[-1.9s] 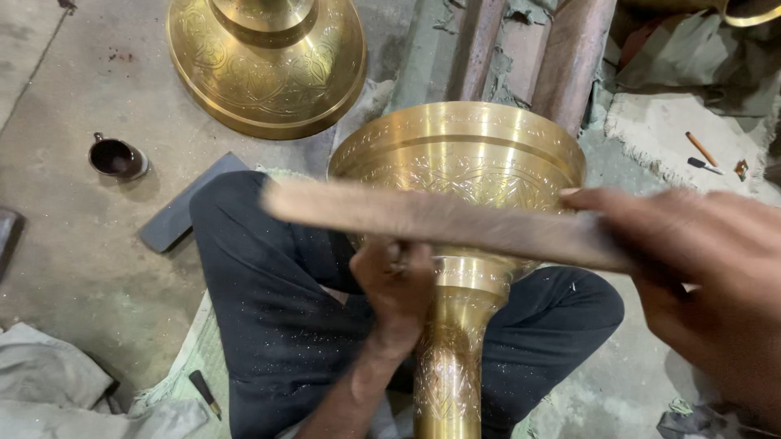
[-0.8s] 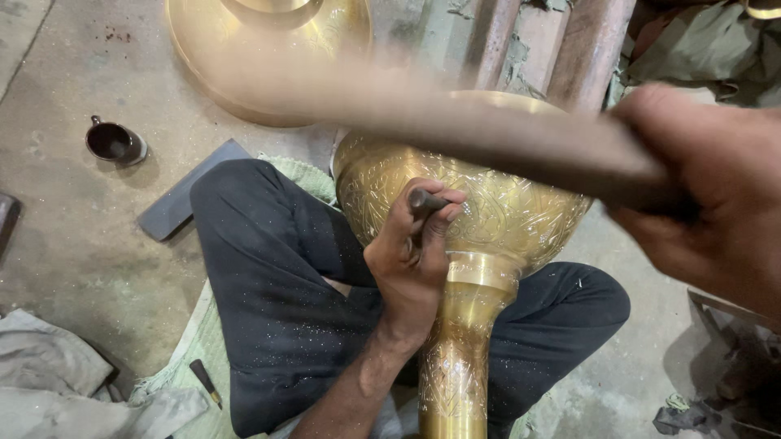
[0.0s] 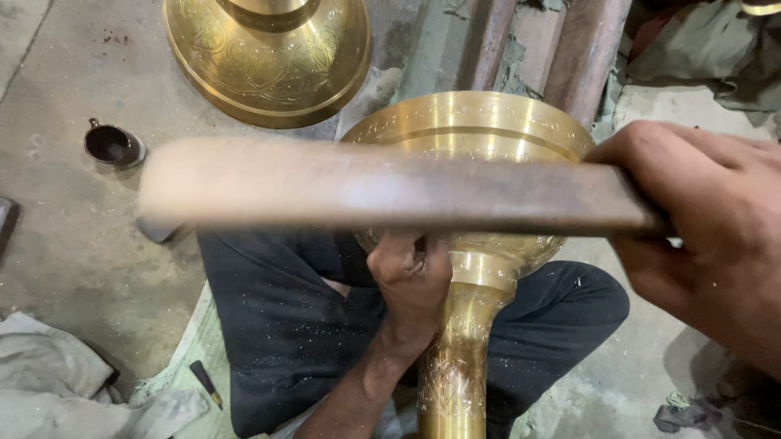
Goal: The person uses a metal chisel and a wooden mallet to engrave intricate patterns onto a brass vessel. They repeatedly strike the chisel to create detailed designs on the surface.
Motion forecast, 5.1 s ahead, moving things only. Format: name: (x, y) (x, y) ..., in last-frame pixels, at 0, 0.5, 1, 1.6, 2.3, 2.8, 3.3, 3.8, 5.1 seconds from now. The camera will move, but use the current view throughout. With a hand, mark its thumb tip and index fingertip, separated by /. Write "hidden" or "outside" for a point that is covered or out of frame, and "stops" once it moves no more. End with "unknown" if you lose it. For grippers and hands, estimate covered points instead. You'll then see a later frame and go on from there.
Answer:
wooden mallet stick: (421, 191) (496, 212) (464, 223) (497, 180) (472, 223) (456, 207) (486, 228) (491, 207) (514, 201)
metal chisel: (420, 246) (422, 245) (420, 236) (418, 224) hidden hidden hidden hidden hidden
left hand: (431, 216)/(435, 219) (438, 224)/(441, 223) (437, 222)/(443, 233) (447, 210)/(437, 200) (439, 225)/(440, 223) (440, 220)/(440, 220) (444, 232)/(450, 223) (434, 226)/(441, 224) (427, 205)/(416, 227)
right hand: (602, 215)/(596, 182) (639, 208)/(622, 187) (631, 215)/(612, 188) (649, 190)/(642, 159) (627, 204)/(619, 182) (639, 208)/(610, 187) (645, 219)/(620, 199) (628, 188)/(609, 174) (647, 225)/(655, 192)

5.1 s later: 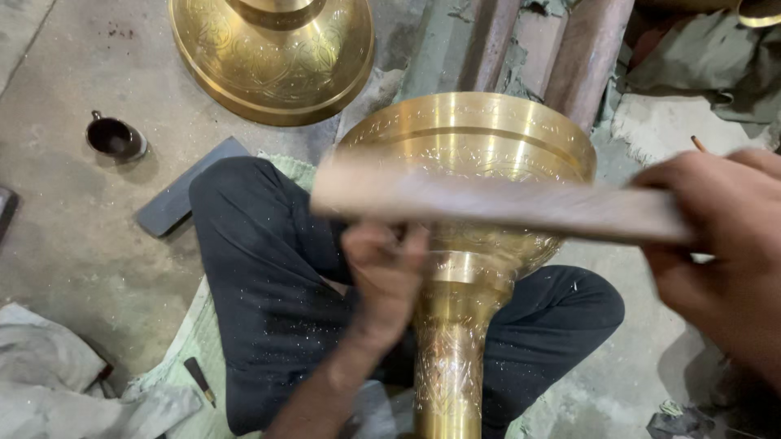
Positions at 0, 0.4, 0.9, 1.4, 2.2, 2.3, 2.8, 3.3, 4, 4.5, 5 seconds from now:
wooden mallet stick: (512, 204) (756, 268) (689, 99) (519, 190) (537, 194) (568, 149) (694, 240) (615, 247) (701, 234) (601, 265) (726, 204)
metal chisel: hidden (454, 160) (439, 195) (436, 223) (427, 216) (407, 170) (503, 204) (511, 207) (508, 208) (495, 214) (511, 196)
left hand: (427, 206)/(415, 227) (468, 177)/(470, 144) (460, 200)/(457, 176) (466, 205)/(460, 191) (454, 195)/(459, 192) (429, 176)/(430, 166) (475, 220)/(507, 188) (480, 216)/(528, 196) (481, 215)/(524, 194) (492, 224)/(517, 201) (470, 207)/(522, 177)
right hand: (643, 230)/(651, 198) (669, 294)/(686, 311) (690, 269)/(696, 262) (622, 248)/(616, 199) (674, 245)/(648, 183) (661, 243)/(690, 188) (662, 351)/(700, 333) (653, 333)/(687, 292) (634, 329)/(654, 319) (634, 338)/(653, 329) (662, 322)/(683, 321)

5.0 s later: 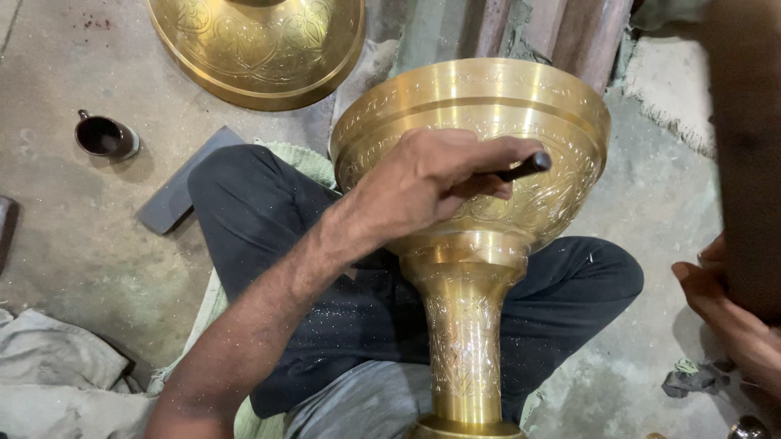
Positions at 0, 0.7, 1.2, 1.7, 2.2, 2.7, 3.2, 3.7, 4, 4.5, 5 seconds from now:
wooden mallet stick: (748, 159) (648, 189) (699, 248) (642, 195) (703, 184) (695, 153) (626, 186) (747, 191) (614, 198) (751, 206) (603, 227)
metal chisel: (520, 168) (520, 181) (516, 177) (515, 185) (498, 162) (527, 168) (525, 175) (522, 175) (512, 181) (514, 184) (520, 176)
left hand: (476, 183)/(531, 147) (500, 200)/(540, 167) (504, 197)/(536, 162) (489, 199)/(531, 170) (508, 181)/(530, 140) (501, 183)/(549, 148) (501, 186)/(534, 174) (483, 182)/(527, 163) (494, 190)/(497, 195) (494, 201)/(528, 173) (493, 197)/(530, 178)
right hand: (679, 286)/(701, 283) (648, 285)/(664, 261) (644, 271)/(672, 279) (646, 282)/(666, 275) (639, 290)/(677, 276) (666, 279)/(692, 260) (663, 283)/(684, 244) (657, 278)/(680, 268) (647, 274)/(679, 270) (649, 277)/(689, 274) (635, 281)/(668, 273)

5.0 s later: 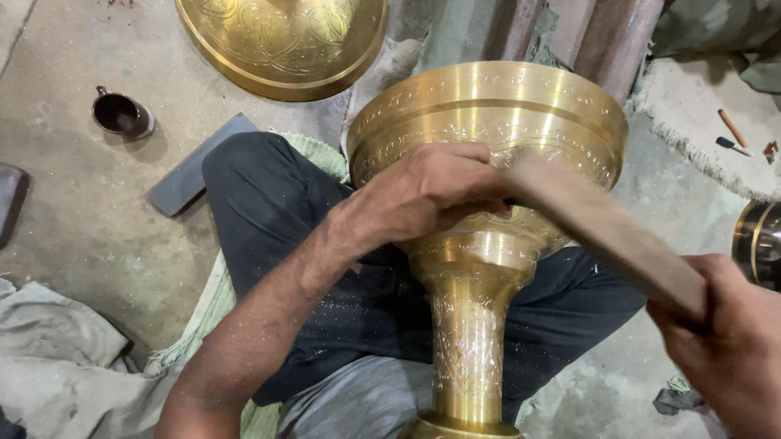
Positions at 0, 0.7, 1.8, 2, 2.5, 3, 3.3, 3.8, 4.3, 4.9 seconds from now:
wooden mallet stick: (610, 238) (764, 248) (625, 195) (626, 196) (710, 212) (706, 269) (621, 227) (760, 120) (665, 162) (660, 158)
metal chisel: (534, 181) (544, 169) (531, 180) (529, 180) (533, 187) (532, 187) (537, 178) (547, 163) (548, 166) (542, 170)
left hand: (506, 200)/(546, 182) (485, 177)/(560, 149) (501, 184)/(535, 175) (503, 190)/(534, 179) (511, 206)/(553, 173) (513, 201)/(556, 171) (501, 201)/(548, 178) (515, 176)/(571, 143) (526, 186)/(568, 150) (526, 189)/(557, 154)
right hand: (639, 293)/(672, 287) (670, 269)/(698, 258) (646, 267)/(679, 266) (654, 264)/(688, 257) (664, 278)/(687, 263) (661, 273)/(675, 277) (660, 274)/(684, 248) (709, 270)/(714, 260) (692, 259)/(724, 193) (687, 266)/(711, 190)

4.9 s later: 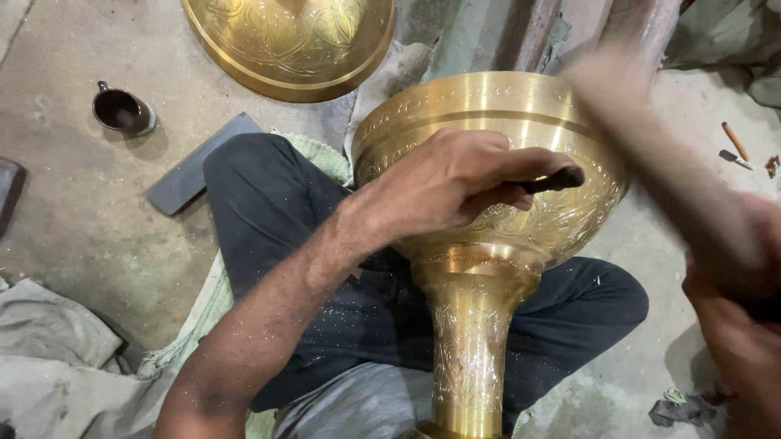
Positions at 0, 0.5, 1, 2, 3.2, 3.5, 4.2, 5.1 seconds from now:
wooden mallet stick: (669, 173) (726, 209) (642, 207) (752, 187) (663, 279) (507, 355) (499, 408) (499, 408)
metal chisel: (550, 182) (545, 182) (536, 192) (550, 173) (338, 170) (335, 292) (393, 399) (499, 438)
engraved brass vessel: (486, 200) (486, 200) (486, 200) (486, 200) (486, 200) (486, 200) (495, 207) (508, 214)
left hand: (533, 200)/(566, 166) (521, 203)/(565, 168) (500, 197)/(557, 181) (531, 195)/(574, 158) (372, 176)/(366, 144) (358, 280)/(358, 254) (410, 389)/(415, 385) outside/(505, 423)
right hand: (693, 283)/(720, 208) (693, 279)/(717, 226) (689, 280)/(703, 270) (701, 275)/(703, 256) (605, 333)/(618, 309) (488, 398)/(505, 369) (506, 426)/(491, 404) (500, 431)/(588, 387)

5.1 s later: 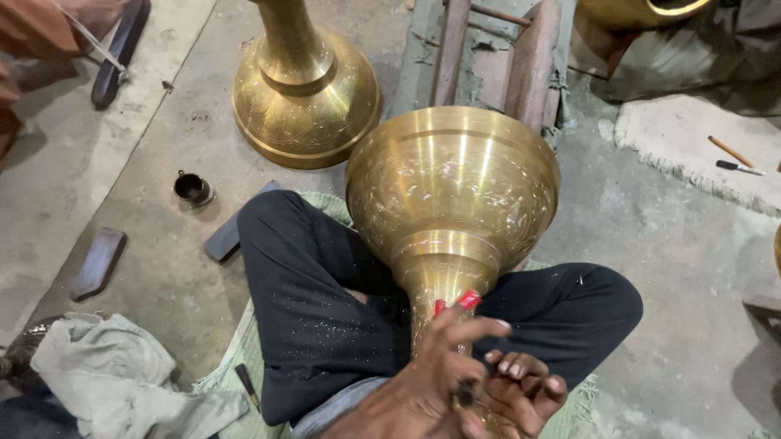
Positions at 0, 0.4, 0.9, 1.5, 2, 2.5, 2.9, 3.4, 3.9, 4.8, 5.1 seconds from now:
wooden mallet stick: (482, 388) (482, 388) (482, 388) (482, 388) (482, 388) (477, 406) (610, 332) (634, 175) (588, 161) (608, 175) (588, 185)
metal chisel: (465, 394) (399, 368) (385, 366) (383, 368) (346, 330) (440, 156) (500, 181) (496, 185) (493, 185) (483, 197) (487, 188)
left hand: (488, 405)/(474, 385) (413, 396)/(427, 358) (402, 371)/(428, 351) (398, 414)/(409, 364) (382, 317)/(366, 317) (451, 182)/(450, 146) (504, 195)/(513, 160) (491, 203)/(504, 166) (489, 200)/(507, 170) (494, 212)/(489, 192) (490, 201)/(491, 180)
right hand: (485, 411)/(571, 367) (540, 437)/(569, 377) outside/(558, 376) outside/(539, 364) (525, 392)/(523, 340) (471, 426)/(467, 371) (596, 392)/(598, 355) (630, 267)/(657, 230) (625, 235)/(634, 210) stops

